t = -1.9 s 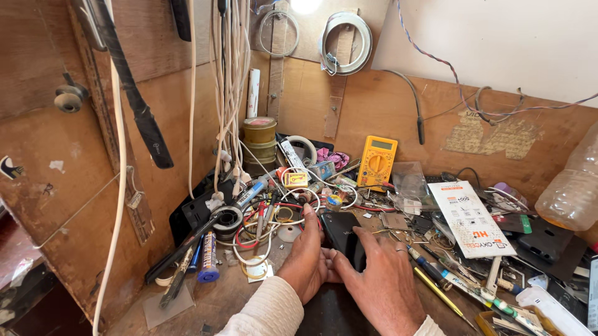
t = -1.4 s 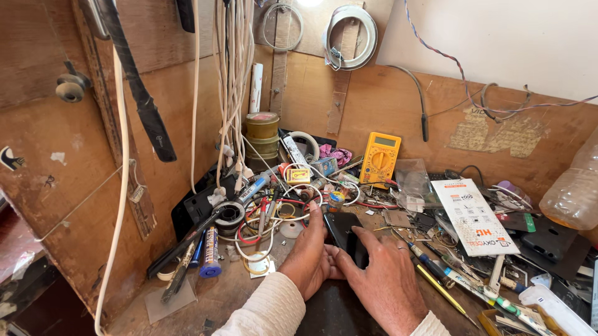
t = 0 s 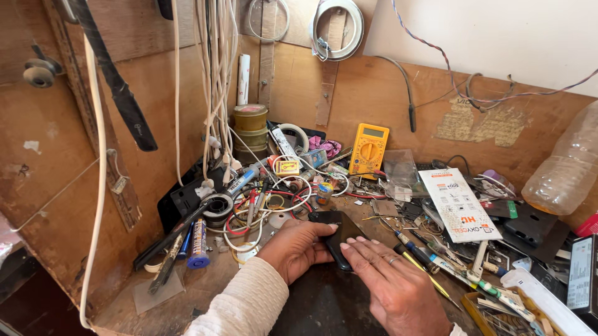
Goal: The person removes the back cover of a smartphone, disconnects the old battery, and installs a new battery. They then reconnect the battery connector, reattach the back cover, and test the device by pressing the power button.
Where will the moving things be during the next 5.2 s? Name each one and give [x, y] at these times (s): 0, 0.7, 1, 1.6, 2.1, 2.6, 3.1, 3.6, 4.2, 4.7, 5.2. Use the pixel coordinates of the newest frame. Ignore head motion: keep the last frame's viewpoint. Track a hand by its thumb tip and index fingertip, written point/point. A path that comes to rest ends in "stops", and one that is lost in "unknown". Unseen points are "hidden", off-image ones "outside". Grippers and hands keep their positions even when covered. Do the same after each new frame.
black smartphone: [338, 237] [339, 236] [341, 241] [353, 247] [359, 243] [350, 247] [361, 253] [372, 260] [354, 251] [337, 249] [345, 250]
black phone back cover: [338, 235] [339, 234] [341, 239] [353, 247] hidden hidden hidden hidden hidden hidden hidden
left hand: [332, 225]/[335, 220] [332, 228]/[334, 223] [336, 230]/[339, 225] [334, 226]/[327, 209] [333, 234]/[336, 220] [329, 242]/[332, 236] [352, 255]/[353, 245] [350, 255]/[349, 246] [324, 249]/[328, 239] [325, 250]/[330, 240] [335, 233]/[335, 229]
right hand: [376, 284]/[350, 244] [369, 289]/[345, 255] [357, 289]/[351, 254] [381, 252]/[382, 241] [375, 247]/[381, 235] [363, 253]/[369, 248] [364, 261]/[368, 253] [400, 275]/[404, 269] [368, 265]/[377, 254] [344, 262]/[349, 248] [356, 274]/[354, 252]

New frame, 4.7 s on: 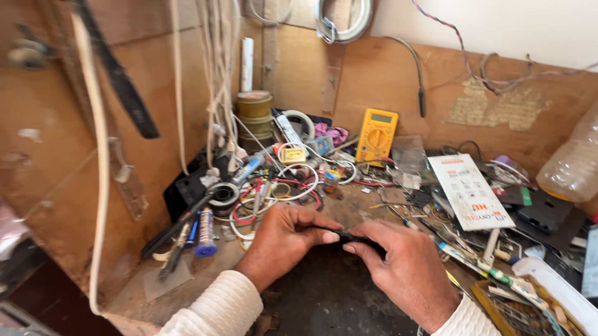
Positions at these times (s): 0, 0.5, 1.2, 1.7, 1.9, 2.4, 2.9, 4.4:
black smartphone: [344, 237] [352, 238] [354, 234] [349, 234] [347, 235] [354, 234] [348, 233] [309, 252]
left hand: [332, 239]/[337, 228] [342, 221]/[342, 217] [346, 229]/[347, 221] [347, 226]/[347, 217] [342, 231]/[343, 219] [343, 226]/[342, 216] [329, 219]/[329, 208] [324, 220]/[319, 221]
right hand: [351, 250]/[357, 236] [363, 262]/[361, 240] [368, 236]/[377, 227] [362, 235]/[370, 226] [357, 237]/[359, 225] [387, 236]/[388, 223] [379, 238]/[386, 223] [587, 271]/[576, 266]

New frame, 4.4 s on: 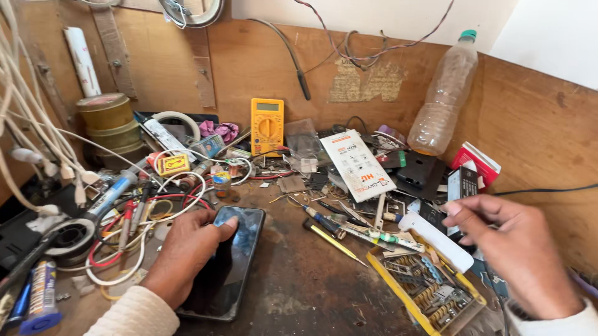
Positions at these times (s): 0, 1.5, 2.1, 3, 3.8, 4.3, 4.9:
black smartphone: [224, 263] [237, 267] [236, 268] [241, 264] [230, 236] [236, 241] [243, 233]
blue and white glue tube: [363, 232] [365, 196] hidden hidden hidden hidden [359, 216]
left hand: [233, 225]/[231, 227] [241, 222]/[234, 235] [242, 221]/[236, 230] [244, 219]/[237, 230] [222, 201]/[234, 198] [226, 189]/[246, 190] [218, 188]/[245, 182]
right hand: [456, 211]/[448, 209] [376, 205]/[382, 200] [345, 226]/[348, 217] [345, 228]/[354, 224] [336, 218]/[333, 216] [322, 240]/[314, 234] [257, 268]/[275, 247]

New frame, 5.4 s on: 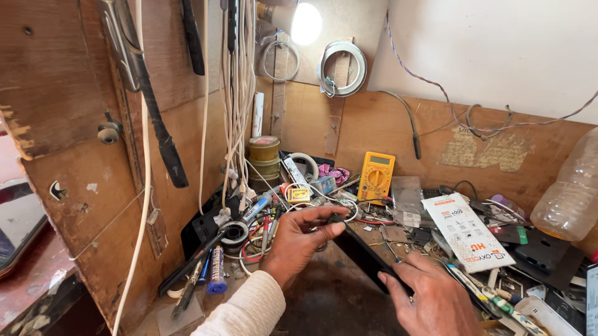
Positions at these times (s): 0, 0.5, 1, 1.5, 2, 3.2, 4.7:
black smartphone: [366, 259] [353, 264] [355, 264] [340, 253] [367, 266] [350, 237] [354, 250]
left hand: [340, 230]/[343, 214] [326, 252]/[329, 242] [328, 251]/[331, 242] [328, 251]/[340, 243] [338, 252]/[338, 242] [342, 205]/[349, 207] [356, 224]/[359, 216]
right hand: [381, 279]/[388, 266] [380, 279]/[389, 267] [381, 276]/[390, 263] [347, 263]/[356, 261] [404, 281]/[414, 274] [371, 268]/[380, 258] [404, 262]/[402, 257]

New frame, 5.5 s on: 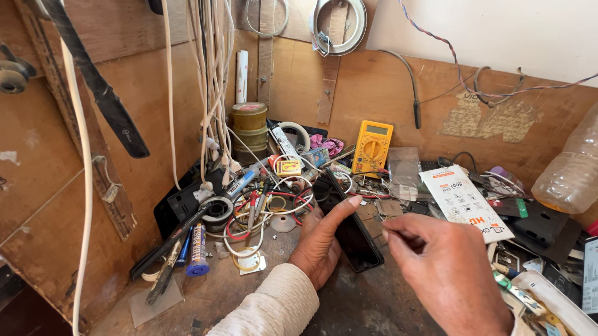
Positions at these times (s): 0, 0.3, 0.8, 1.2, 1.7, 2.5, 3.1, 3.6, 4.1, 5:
black smartphone: [349, 224] [351, 226] [349, 225] [348, 226] [345, 224] [345, 226] [353, 232] [369, 207] [374, 207] [374, 207]
yellow screwdriver: hidden hidden hidden hidden [427, 280] [396, 233] [504, 246] [478, 269] [389, 242] [359, 242]
blue-handled screwdriver: hidden hidden hidden [408, 247] [408, 247] [393, 242] [493, 271] [474, 293] hidden hidden
black tweezers: [450, 256] [450, 256] [450, 256] [450, 256] [450, 256] [450, 256] [450, 256] [450, 256] [450, 256] [432, 243]
left hand: [352, 200]/[352, 188] [354, 201]/[352, 191] [353, 199]/[351, 187] [352, 200]/[349, 188] [346, 197]/[347, 190] [345, 200]/[347, 192] [350, 215]/[349, 209] [358, 195]/[357, 184] [401, 238]/[412, 256] [371, 242]/[381, 257]
right hand: [386, 232]/[390, 218] [380, 236]/[382, 225] [384, 251]/[390, 231] [376, 269]/[379, 239] [424, 256]/[432, 252] [397, 255]/[411, 239] [493, 252]/[478, 253] [473, 271]/[455, 276] [403, 280]/[401, 252] [440, 263]/[448, 253]

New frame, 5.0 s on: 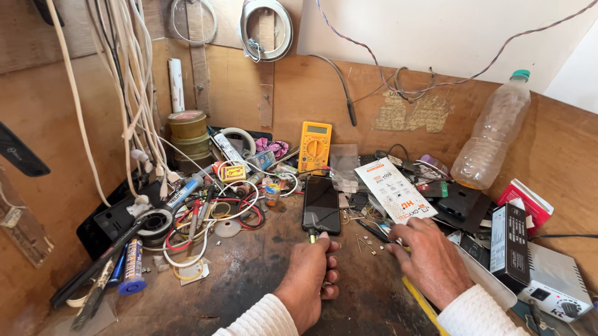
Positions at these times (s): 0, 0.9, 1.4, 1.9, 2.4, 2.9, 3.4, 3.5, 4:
yellow screwdriver: [313, 239] [333, 275] [327, 270] [325, 266] [360, 279] [332, 266] hidden hidden hidden
black tweezers: [374, 231] [369, 244] [337, 229] [332, 223] [329, 226] [311, 227] hidden hidden hidden
blue and white glue tube: [387, 229] [391, 233] [393, 235] [397, 228] [351, 224] [349, 242] hidden hidden hidden
worn white and green toothbrush: [437, 258] [437, 258] [437, 258] [437, 258] [437, 258] [416, 246] [383, 249] [360, 243] [234, 200]
left hand: [325, 237]/[335, 250] [355, 228]/[374, 254] [345, 242]/[354, 246] [343, 243]/[349, 245] [364, 222]/[372, 237] [345, 240]/[354, 240] [360, 220]/[373, 238] [362, 218]/[375, 238] [255, 221]/[239, 230]
right hand: [387, 249]/[394, 238] [371, 248]/[366, 239] [392, 252]/[413, 240] [401, 240]/[414, 237] [363, 259]/[370, 243] [423, 256]/[431, 251] [385, 242]/[390, 243] [370, 246]/[371, 242] [361, 262]/[360, 254]

